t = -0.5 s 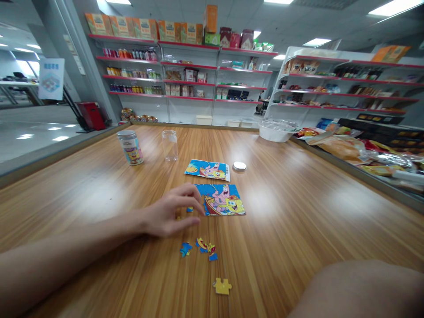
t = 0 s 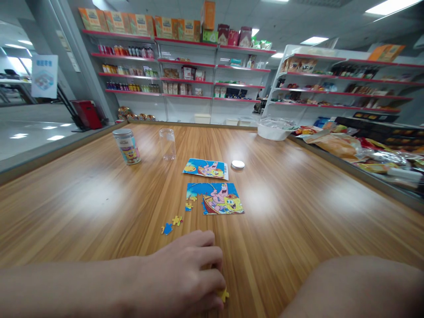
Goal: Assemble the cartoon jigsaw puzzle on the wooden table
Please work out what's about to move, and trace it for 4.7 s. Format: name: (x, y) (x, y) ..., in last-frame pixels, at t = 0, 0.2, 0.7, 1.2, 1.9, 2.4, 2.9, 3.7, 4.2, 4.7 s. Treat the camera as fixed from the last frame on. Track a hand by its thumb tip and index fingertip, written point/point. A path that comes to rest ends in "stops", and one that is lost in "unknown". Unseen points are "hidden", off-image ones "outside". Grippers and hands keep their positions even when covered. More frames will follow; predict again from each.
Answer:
yellow puzzle piece: (224, 294) (223, 291) (191, 181) (187, 202) (188, 202) stops
half yellow, half blue puzzle piece: (188, 207) (188, 207) (188, 207) (188, 207) (192, 215) stops
left hand: (224, 300)/(217, 293) (224, 289)/(211, 292) (190, 178)/(187, 189) (180, 199)/(189, 200) (185, 206)/(190, 197) (187, 206)/(191, 196) (187, 206)/(188, 204) (185, 203)/(189, 198) (186, 203)/(191, 201) (187, 204)/(190, 203)

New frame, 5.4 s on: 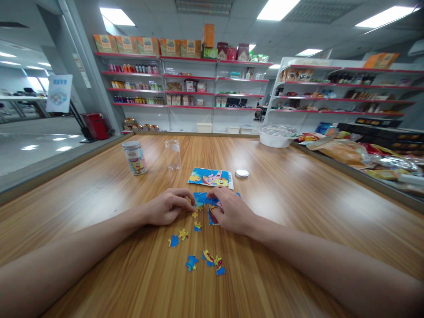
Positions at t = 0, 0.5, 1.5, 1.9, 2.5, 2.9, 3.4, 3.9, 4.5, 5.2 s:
right hand: (219, 208)/(208, 200) (217, 208)/(207, 203) (195, 237)/(196, 238) (200, 221)/(200, 224) (225, 183)/(228, 210) (220, 189)/(216, 199) (217, 193)/(224, 204) (214, 193)/(221, 203) (210, 201)/(215, 206) (216, 203)/(215, 211)

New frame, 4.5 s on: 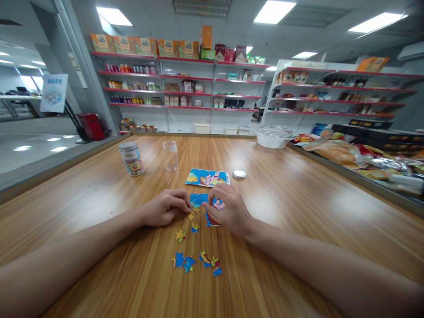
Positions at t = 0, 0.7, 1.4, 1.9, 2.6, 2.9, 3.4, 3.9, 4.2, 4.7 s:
left hand: (185, 208)/(192, 216) (183, 208)/(192, 216) (182, 208)/(192, 215) (183, 208)/(192, 216) (184, 208)/(192, 216) (184, 203)/(191, 210) (188, 183)/(182, 192) (196, 210)/(189, 207) (196, 208)/(190, 207) (197, 210)/(197, 204)
right hand: (207, 202)/(212, 207) (213, 204)/(212, 212) (212, 221)/(212, 224) (206, 248)/(204, 247) (224, 179)/(221, 193) (222, 192)/(216, 198) (221, 201)/(218, 203) (222, 200)/(218, 202) (226, 197)/(220, 202) (226, 195)/(219, 201)

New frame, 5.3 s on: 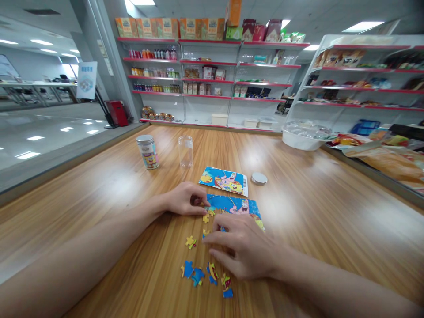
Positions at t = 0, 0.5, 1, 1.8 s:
right hand: (212, 253)/(205, 245) (203, 283)/(207, 280) (204, 286)/(203, 272) (201, 296)/(200, 278)

